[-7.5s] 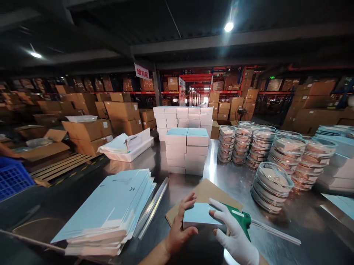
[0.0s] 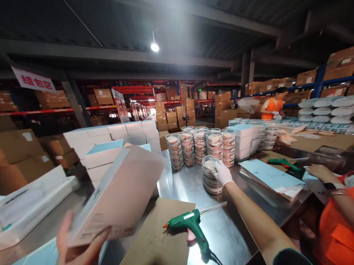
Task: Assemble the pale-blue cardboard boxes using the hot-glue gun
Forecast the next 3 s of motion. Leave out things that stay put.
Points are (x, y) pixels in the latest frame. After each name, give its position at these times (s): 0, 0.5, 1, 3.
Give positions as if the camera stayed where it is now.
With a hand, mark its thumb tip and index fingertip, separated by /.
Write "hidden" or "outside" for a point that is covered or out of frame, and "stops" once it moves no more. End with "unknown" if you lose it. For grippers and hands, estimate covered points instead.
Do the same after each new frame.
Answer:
green hot-glue gun: (187, 222) (187, 222) (187, 222) (193, 202)
pale-blue cardboard box: (119, 195) (154, 214) (164, 237) (154, 248)
round clear lidded container: (212, 164) (197, 168) hidden hidden
left hand: (108, 222)/(70, 212) (139, 240)/(127, 223) outside/(148, 244) (141, 243)/(134, 233)
right hand: (211, 169)/(212, 163) (205, 160)/(203, 164) (178, 239)/(182, 194) (185, 210)/(185, 226)

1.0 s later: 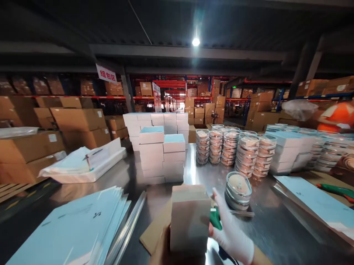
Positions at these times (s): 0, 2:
green hot-glue gun: (215, 218) (220, 201)
pale-blue cardboard box: (190, 221) (184, 226)
left hand: (183, 251)/(175, 221) (174, 218)/(168, 208)
right hand: (209, 228)/(214, 189) (212, 205)/(210, 219)

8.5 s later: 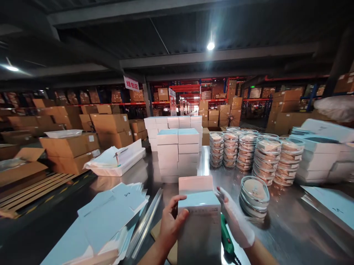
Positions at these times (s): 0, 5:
pale-blue cardboard box: (199, 225) (190, 239)
left hand: (185, 209)/(184, 199) (178, 226)/(178, 213)

